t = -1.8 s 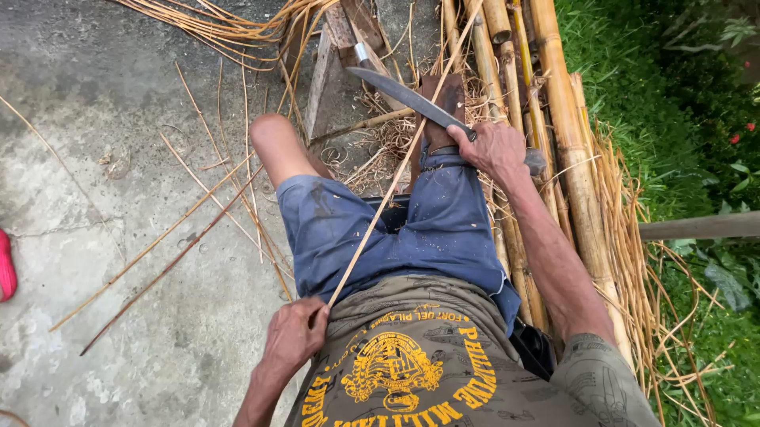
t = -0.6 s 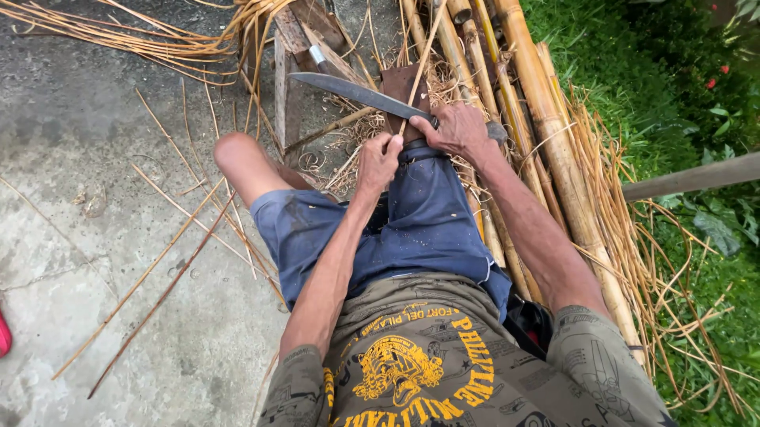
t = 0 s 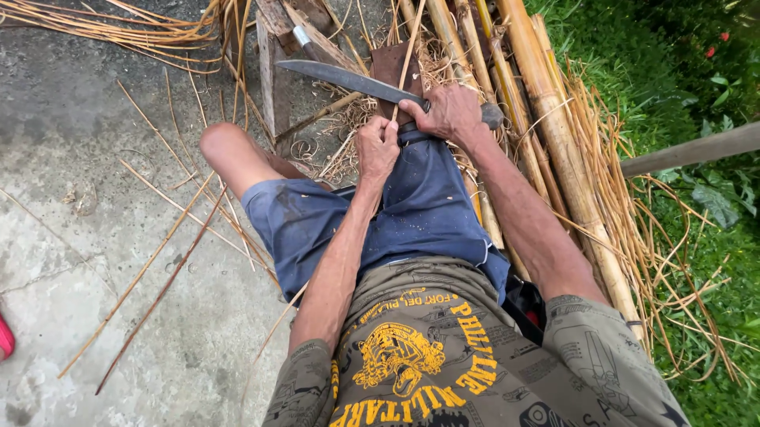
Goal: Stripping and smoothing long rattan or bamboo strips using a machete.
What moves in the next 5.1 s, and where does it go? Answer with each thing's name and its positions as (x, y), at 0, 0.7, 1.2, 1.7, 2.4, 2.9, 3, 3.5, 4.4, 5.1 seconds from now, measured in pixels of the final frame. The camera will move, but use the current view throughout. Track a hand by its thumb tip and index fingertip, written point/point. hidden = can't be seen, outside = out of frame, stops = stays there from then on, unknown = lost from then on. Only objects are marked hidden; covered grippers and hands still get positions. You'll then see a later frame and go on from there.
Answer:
machete with dark handle: (389, 94) (389, 89) (389, 80) (390, 79) (451, 48) (430, 47) (415, 46) (398, 70) (396, 79) (387, 89)
long pale rattan strip: (393, 120) (389, 149) (381, 162) (379, 176) (360, 169) (391, 138) (394, 134) (399, 113) (400, 106) (395, 118)
left hand: (394, 121)/(393, 130) (386, 156)/(387, 164) (378, 170)/(376, 182) (369, 203)/(367, 213) (309, 281)/(309, 287) (389, 151)/(385, 156) (394, 140)/(389, 146) (396, 121)/(399, 132) (398, 109)/(394, 117) (393, 121)/(391, 132)
right hand: (399, 106)/(432, 111) (402, 103)/(430, 108) (405, 97)/(431, 107) (408, 98)/(433, 108) (456, 66)/(451, 98) (443, 73)/(443, 113) (433, 76)/(439, 105) (413, 85)/(441, 102) (407, 93)/(435, 101) (402, 102)/(428, 104)

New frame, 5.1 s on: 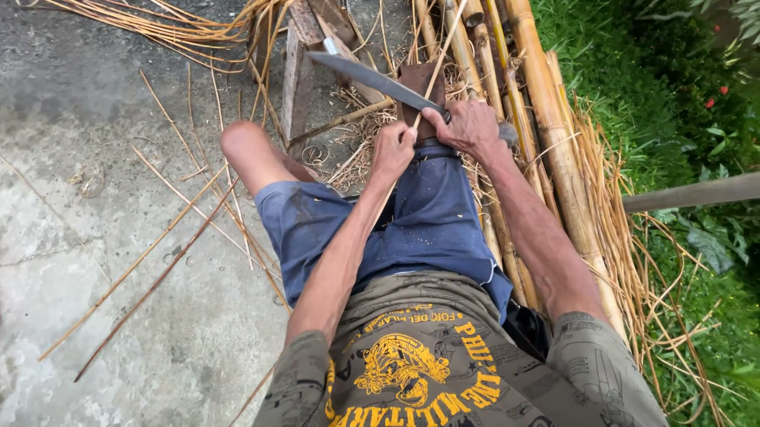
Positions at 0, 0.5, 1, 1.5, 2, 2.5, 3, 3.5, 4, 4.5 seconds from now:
machete with dark handle: (411, 98) (412, 103) (411, 97) (412, 93) (423, 73) (501, 51) (423, 76) (416, 82) (413, 98) (412, 95)
long pale rattan strip: (414, 127) (416, 129) (404, 154) (396, 166) (403, 162) (381, 161) (408, 123) (407, 133) (413, 124) (405, 143)
left hand: (413, 130)/(409, 140) (416, 129)/(411, 139) (403, 155)/(400, 165) (383, 192)/(381, 200) (352, 262)/(349, 264) (365, 200)/(364, 205) (408, 119)/(406, 127) (404, 134)/(403, 141) (414, 122)/(412, 129) (405, 143)/(402, 151)
right hand: (424, 113)/(449, 117) (425, 114)/(455, 123) (426, 110)/(448, 115) (426, 108)/(448, 110) (441, 98)/(462, 127) (505, 70)/(488, 105) (434, 91)/(460, 105) (429, 96)/(457, 114) (425, 109)/(450, 114) (425, 107)/(453, 114)

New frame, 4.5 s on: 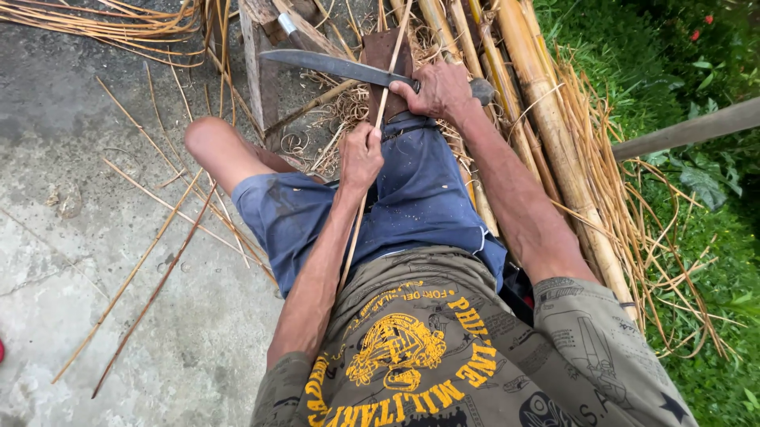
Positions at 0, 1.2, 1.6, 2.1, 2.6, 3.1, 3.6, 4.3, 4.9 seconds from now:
machete with dark handle: (376, 76) (382, 66) (435, 30) (430, 33) (387, 45) (376, 76) (377, 75) (379, 67) (443, 27)
long pale rattan strip: (376, 128) (380, 139) (381, 149) (381, 94) (371, 144) (383, 93) (382, 114) (378, 139) (359, 146)
left hand: (375, 129)/(375, 137) (342, 267)/(342, 268) (329, 324)/(329, 322) (383, 83)/(378, 101) (364, 170)/(364, 176) (383, 89)/(386, 100) (381, 117)/(385, 126) (363, 189)/(369, 197) (329, 251)/(334, 253)
right hand: (391, 87)/(423, 90) (397, 79)/(425, 95) (445, 52)/(460, 85) (437, 56)/(439, 71) (400, 62)/(432, 76) (391, 86)/(420, 87) (391, 86)/(420, 85) (395, 80)/(422, 83) (449, 50)/(454, 88)

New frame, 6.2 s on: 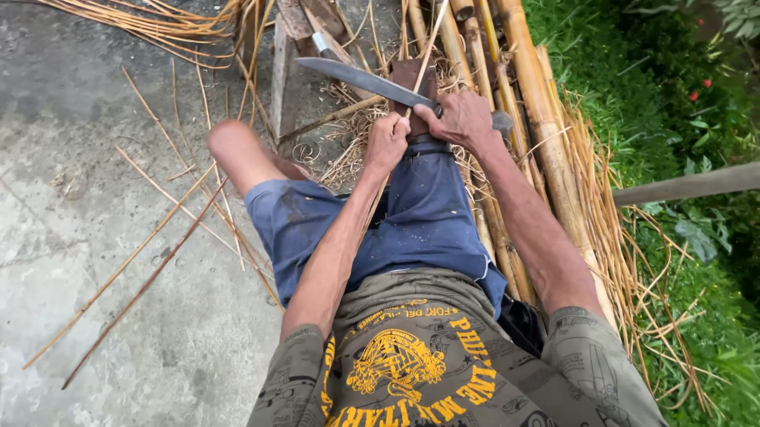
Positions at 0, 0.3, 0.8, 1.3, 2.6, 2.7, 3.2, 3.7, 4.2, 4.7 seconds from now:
machete with dark handle: (403, 96) (402, 96) (405, 90) (407, 81) (414, 70) (418, 69) (454, 55) (459, 44) (419, 42) (446, 36)
long pale rattan strip: (406, 119) (404, 123) (397, 148) (397, 149) (401, 141) (403, 138) (406, 137) (411, 147) (398, 151) (335, 133)
left hand: (404, 120)/(405, 129) (404, 122)/(404, 130) (394, 155)/(397, 168) (377, 200)/(380, 210) (349, 253)/(349, 258) (351, 252)/(351, 257) (355, 256)/(354, 262) (351, 267)/(350, 276) (347, 273)/(348, 285) (272, 248)/(268, 242)
right hand: (416, 109)/(444, 116) (414, 108)/(445, 116) (416, 104)/(443, 109) (419, 96)/(441, 102) (439, 77)/(447, 113) (437, 76)/(446, 113) (457, 58)/(455, 99) (450, 50)/(458, 63) (429, 61)/(438, 49) (433, 35)/(448, 28)

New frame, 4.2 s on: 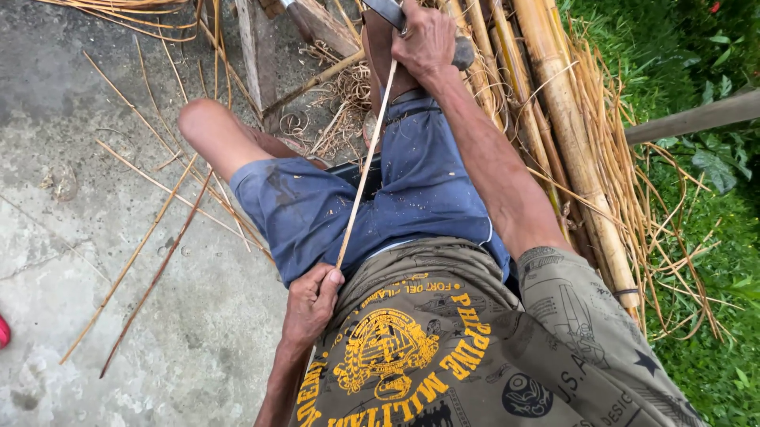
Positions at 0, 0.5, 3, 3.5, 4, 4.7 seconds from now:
machete with dark handle: (385, 9) (410, 0) (450, 1) (467, 1) outside (420, 44)
long pale rattan strip: (375, 138) (307, 126) (169, 105) (296, 173) (380, 172) (386, 134)
left hand: (338, 273)/(341, 284) (260, 256)/(255, 249) (47, 37)/(37, 6) unknown
right hand: (398, 30)/(406, 15) (396, 2)/outside outside outside (471, 8)/(472, 17) (386, 102)/(391, 113)

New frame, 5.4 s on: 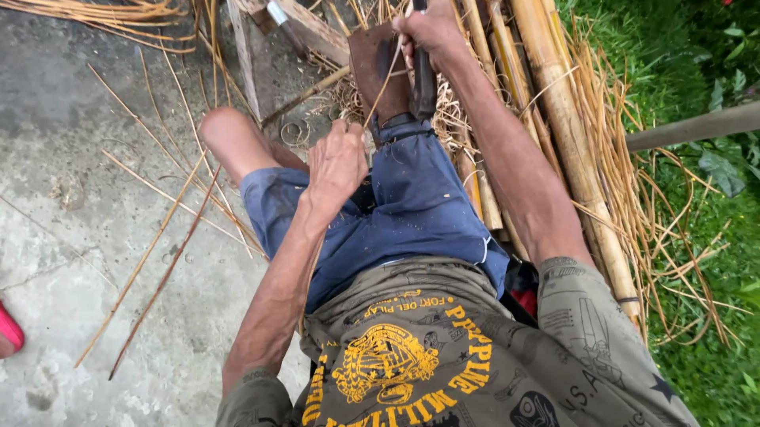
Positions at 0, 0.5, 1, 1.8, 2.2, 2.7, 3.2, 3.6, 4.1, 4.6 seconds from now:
machete with dark handle: (422, 53) (399, 66) (375, 80) (375, 101) (376, 93) (377, 88) (378, 80) (376, 87) (378, 91) (376, 95)
long pale rattan strip: (367, 121) (366, 137) (370, 130) (374, 129) (377, 130) (373, 152) (372, 157) (367, 156) (377, 140) (375, 148)
left hand: (359, 140)/(357, 139) (372, 115)/(380, 128) (372, 127)/(379, 137) (374, 126)/(381, 136) (378, 126)/(385, 138) (372, 159)/(377, 171) (362, 188)/(369, 194) (361, 167)/(370, 173) (380, 132)/(387, 144) (372, 154)/(377, 163)

